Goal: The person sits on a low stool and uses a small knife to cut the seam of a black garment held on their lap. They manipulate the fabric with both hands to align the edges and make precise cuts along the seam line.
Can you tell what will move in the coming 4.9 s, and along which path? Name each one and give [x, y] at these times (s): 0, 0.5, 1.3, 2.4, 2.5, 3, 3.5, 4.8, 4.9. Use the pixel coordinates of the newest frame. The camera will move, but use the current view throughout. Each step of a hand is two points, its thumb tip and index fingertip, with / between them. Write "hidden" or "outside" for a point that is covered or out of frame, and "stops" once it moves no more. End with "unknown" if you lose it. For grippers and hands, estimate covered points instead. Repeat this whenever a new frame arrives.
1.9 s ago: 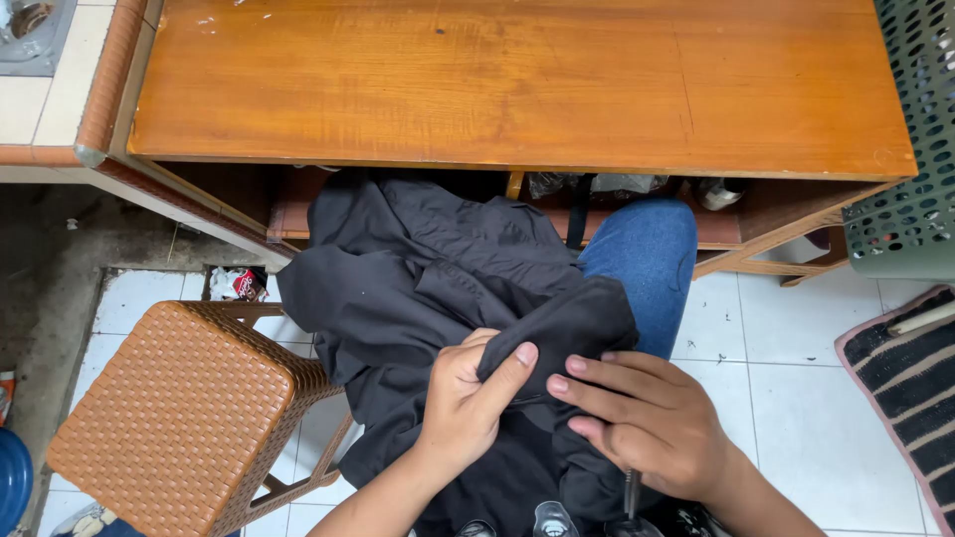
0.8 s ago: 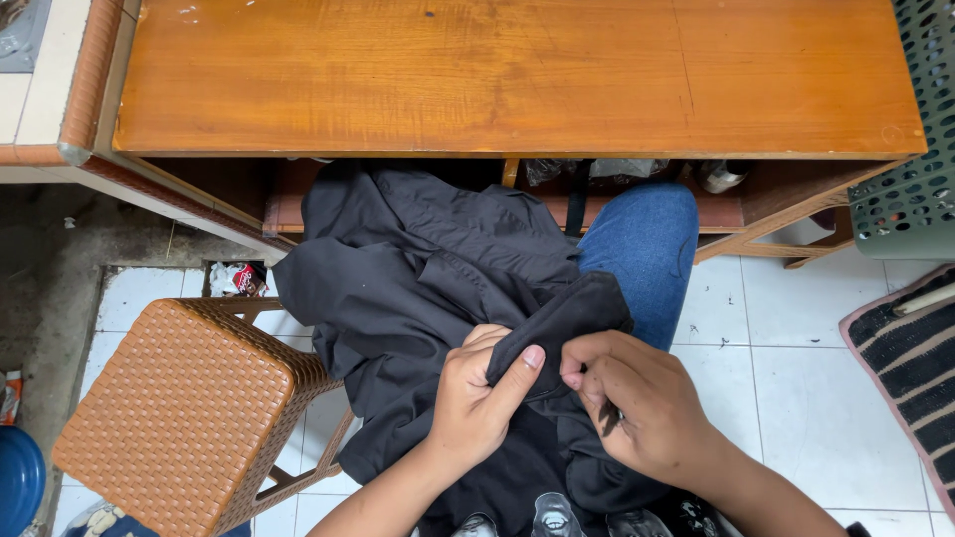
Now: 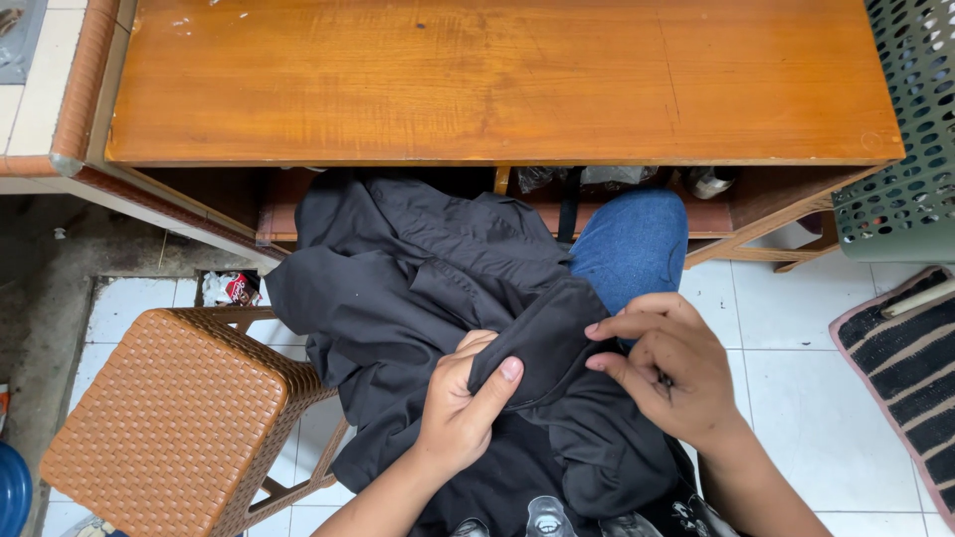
black garment: [445, 310] [454, 306] [446, 306] [440, 305] [440, 304] [439, 289] [442, 289] stops
small black thread snips: [664, 382] [675, 368] [613, 327] [626, 363] [621, 358] [609, 399] [575, 397] stops
left hand: [517, 361]/[495, 397] [443, 359]/[465, 329] [511, 356]/[545, 356] [525, 352]/[537, 339] [522, 352]/[532, 330] [461, 321]/[504, 298] [447, 313]/[505, 298] stops
right hand: [594, 355]/[653, 381] [606, 385]/[677, 372] [582, 275]/[591, 304] [564, 363]/[622, 375] [561, 361]/[614, 372] [609, 379]/[574, 389] [570, 383]/[567, 417] [564, 373]/[562, 413] [560, 373]/[561, 413]

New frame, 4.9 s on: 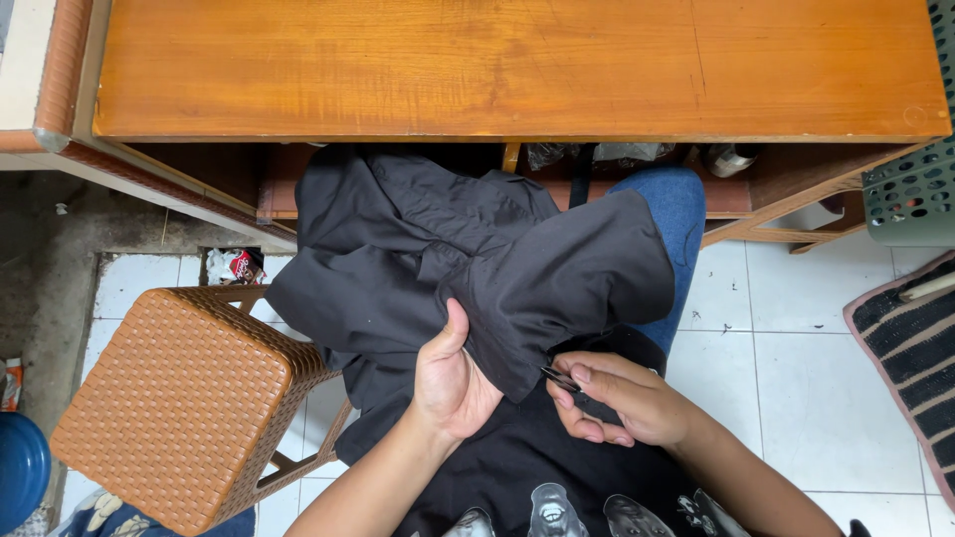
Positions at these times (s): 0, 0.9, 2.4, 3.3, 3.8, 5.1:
small black thread snips: [582, 392] [584, 396] [586, 389] [586, 389] [575, 395] [630, 354]
left hand: [453, 301]/[517, 289] [453, 301]/[518, 288] [512, 341]/[503, 287] [507, 342]/[497, 288] [513, 342]/[507, 295] [511, 330]/[500, 276]
right hand: [570, 369]/[569, 409] [568, 369]/[577, 406] [572, 359]/[576, 398] [573, 360]/[575, 401] [561, 367]/[563, 404] [601, 331]/[590, 336]

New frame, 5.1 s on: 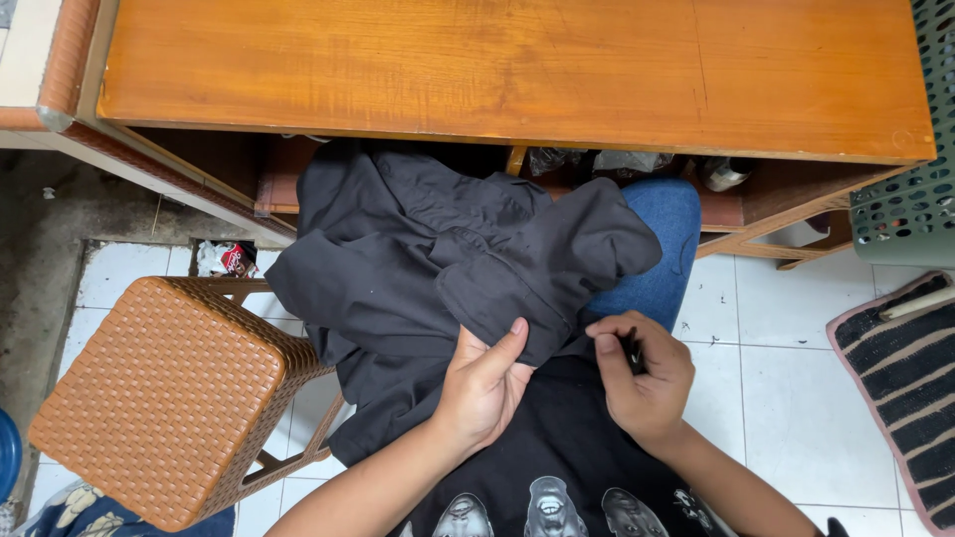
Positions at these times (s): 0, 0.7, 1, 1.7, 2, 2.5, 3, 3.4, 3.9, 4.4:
black garment: [448, 273] [447, 273] [444, 274] [444, 271] [441, 271] [423, 271] stops
small black thread snips: [634, 354] [594, 359] [626, 345] [613, 344] [645, 383] [584, 380] [606, 350] [601, 356] [605, 337] [589, 368]
left hand: [518, 326]/[508, 274] [530, 337]/[521, 287] [522, 330]/[511, 278] [514, 319]/[495, 264] [522, 309]/[513, 270] [554, 316]/[549, 282] [547, 326]/[547, 292] [549, 349]/[551, 286] stops
right hand: [607, 330]/[595, 335] [572, 335]/[575, 346] [598, 326]/[595, 331] [585, 336]/[587, 352] [596, 345]/[597, 339] [597, 370]/[561, 367] [573, 341]/[577, 358] [565, 354]/[563, 353] [575, 334]/[572, 340] [559, 361]/[548, 355]

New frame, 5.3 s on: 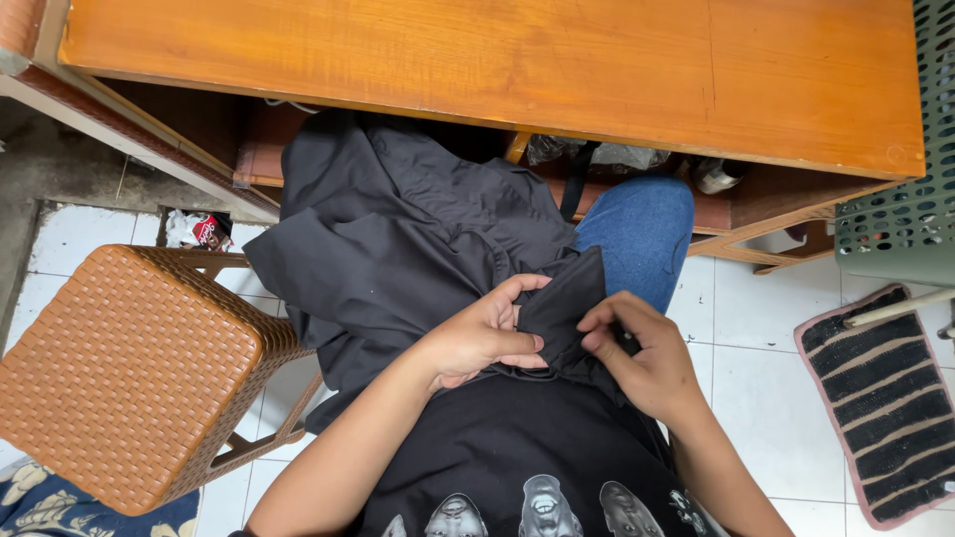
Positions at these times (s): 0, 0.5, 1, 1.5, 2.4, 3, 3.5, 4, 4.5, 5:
black garment: [416, 254] [417, 255] [419, 253] [431, 262] [415, 277] [465, 270] [465, 266] [463, 265] stops
small black thread snips: [627, 340] [613, 348] [634, 360] [622, 434] [623, 457] [610, 399] [601, 394] [594, 390] [582, 389] [581, 388]
left hand: [540, 344]/[547, 287] [557, 356]/[564, 298] [567, 348]/[566, 344] [559, 345]/[547, 354] [522, 364]/[548, 359] [555, 363]/[562, 357] [590, 437]/[564, 337] [566, 406]/[561, 333] stops
right hand: [582, 331]/[583, 329] [579, 333]/[576, 342] [578, 362]/[588, 344] [564, 404]/[585, 382] [648, 482]/[576, 414] [622, 350]/[642, 384] [619, 344]/[641, 381] [617, 344]/[635, 376] [605, 344]/[617, 370] [605, 341]/[626, 373]

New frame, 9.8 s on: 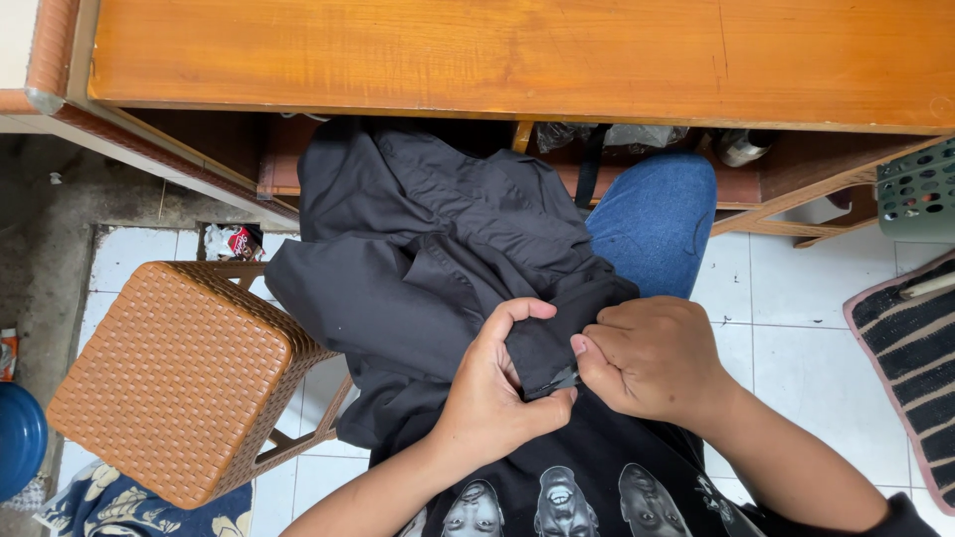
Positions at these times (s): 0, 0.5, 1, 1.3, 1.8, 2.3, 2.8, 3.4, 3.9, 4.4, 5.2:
small black thread snips: [566, 380] [647, 326] [757, 315] [658, 317] [719, 337] [694, 270] [682, 287] [662, 412] [683, 384] [647, 388] [626, 412]
left hand: [570, 394]/[557, 317] [575, 397]/[558, 321] [485, 308]/[553, 288] [433, 304]/[575, 313] [540, 322]/[569, 317] [506, 317]/[524, 311] [522, 313]/[556, 330] [505, 306]/[550, 308] [500, 304]/[547, 301] [515, 312]/[549, 319] [513, 331]/[539, 311]
right hand: [586, 331]/[622, 364] [661, 284]/[631, 333] [865, 325]/[740, 324] [777, 298]/[658, 323] [862, 330]/[711, 362] [652, 286]/[678, 286] [617, 319]/[669, 301] [590, 365]/[631, 386] [616, 338]/[662, 373] [580, 368]/[633, 382] [567, 405]/[617, 400]

